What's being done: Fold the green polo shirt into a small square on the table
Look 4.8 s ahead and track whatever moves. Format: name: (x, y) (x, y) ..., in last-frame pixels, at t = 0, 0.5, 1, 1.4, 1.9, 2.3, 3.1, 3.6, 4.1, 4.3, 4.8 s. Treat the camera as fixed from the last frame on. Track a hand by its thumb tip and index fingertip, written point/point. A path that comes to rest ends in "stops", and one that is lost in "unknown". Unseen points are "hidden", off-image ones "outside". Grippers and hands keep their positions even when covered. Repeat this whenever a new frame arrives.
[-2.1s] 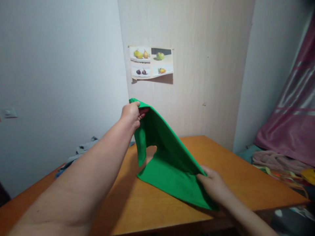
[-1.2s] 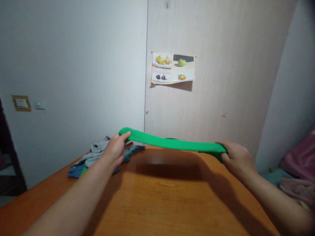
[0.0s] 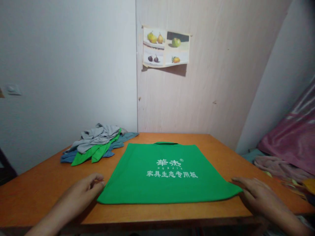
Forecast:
right hand: (241, 190)/(233, 182) (175, 167)/(173, 160) (181, 176)/(183, 165) (190, 177)/(193, 166) (205, 179)/(212, 171) (181, 173)/(183, 162) (196, 170)/(200, 162) (181, 166)/(183, 158) (174, 159)/(178, 152) (181, 155)/(185, 151) (174, 154)/(178, 149)

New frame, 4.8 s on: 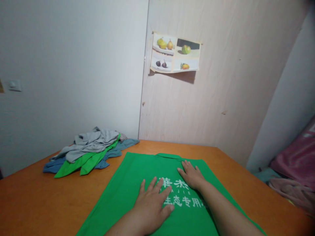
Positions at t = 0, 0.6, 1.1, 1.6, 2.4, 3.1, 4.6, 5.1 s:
left hand: (174, 206)/(172, 189) (174, 206)/(166, 185) (151, 207)/(142, 187) (141, 191)/(134, 177) (157, 175)/(149, 165) (161, 164)/(157, 160) unknown

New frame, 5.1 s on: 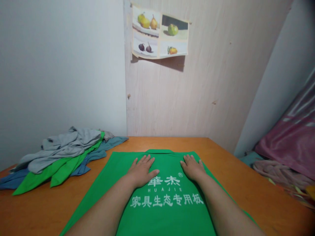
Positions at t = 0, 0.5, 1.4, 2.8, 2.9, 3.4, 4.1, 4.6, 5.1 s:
right hand: (181, 162)/(184, 157) (168, 168)/(166, 159) (177, 163)/(182, 157) (172, 163)/(172, 161) (172, 162)/(173, 162) (172, 161)/(174, 162) (169, 163)/(173, 159) (169, 164)/(172, 160) (168, 165)/(171, 157)

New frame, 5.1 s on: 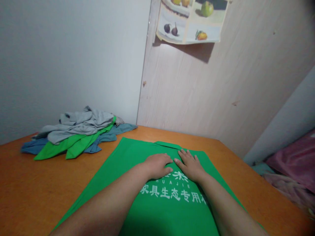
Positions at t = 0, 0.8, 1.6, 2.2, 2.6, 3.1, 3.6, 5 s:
left hand: (172, 172)/(174, 164) (173, 172)/(174, 164) (166, 159)/(159, 149) (164, 159)/(154, 147) (158, 155)/(149, 145) (155, 153)/(146, 144) (151, 148)/(143, 143) (154, 154)/(148, 146)
right hand: (175, 160)/(178, 152) (181, 158)/(187, 152) (175, 162)/(178, 153) (175, 162)/(178, 153) (177, 161)/(180, 153) (190, 158)/(195, 154) (190, 156)/(192, 151) (183, 158)/(187, 153)

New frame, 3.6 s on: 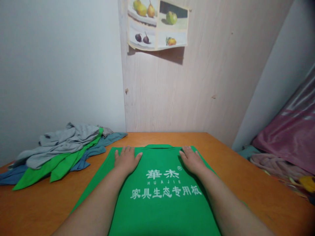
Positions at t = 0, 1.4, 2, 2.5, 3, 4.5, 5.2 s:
left hand: (141, 153)/(134, 149) (146, 159)/(139, 152) (141, 157)/(134, 151) (156, 164)/(153, 153) (159, 165)/(156, 154) (149, 167)/(145, 157) (151, 184)/(145, 168)
right hand: (180, 153)/(183, 148) (175, 157)/(178, 151) (188, 154)/(192, 150) (169, 161)/(171, 151) (167, 162)/(169, 152) (179, 160)/(182, 153) (166, 179)/(170, 166)

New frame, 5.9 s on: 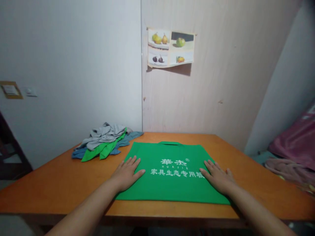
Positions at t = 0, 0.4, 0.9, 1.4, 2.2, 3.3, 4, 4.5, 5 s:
green polo shirt with white lettering: (171, 167) (171, 167) (171, 167) (171, 167) (172, 172) (171, 165) (174, 175) (175, 177) (172, 166)
left hand: (144, 171)/(140, 160) (146, 176)/(142, 163) (138, 181)/(137, 167) (134, 158)/(132, 153) (144, 148)/(146, 144) (143, 143)/(144, 142) (132, 174)/(133, 175) (132, 177)/(132, 176) (135, 157)/(136, 156)
right hand: (201, 170)/(205, 162) (194, 175)/(196, 164) (202, 184)/(201, 172) (211, 159)/(209, 157) (190, 150)/(185, 145) (192, 144)/(192, 144) (210, 178)/(209, 175) (211, 183)/(209, 180) (206, 160)/(205, 159)

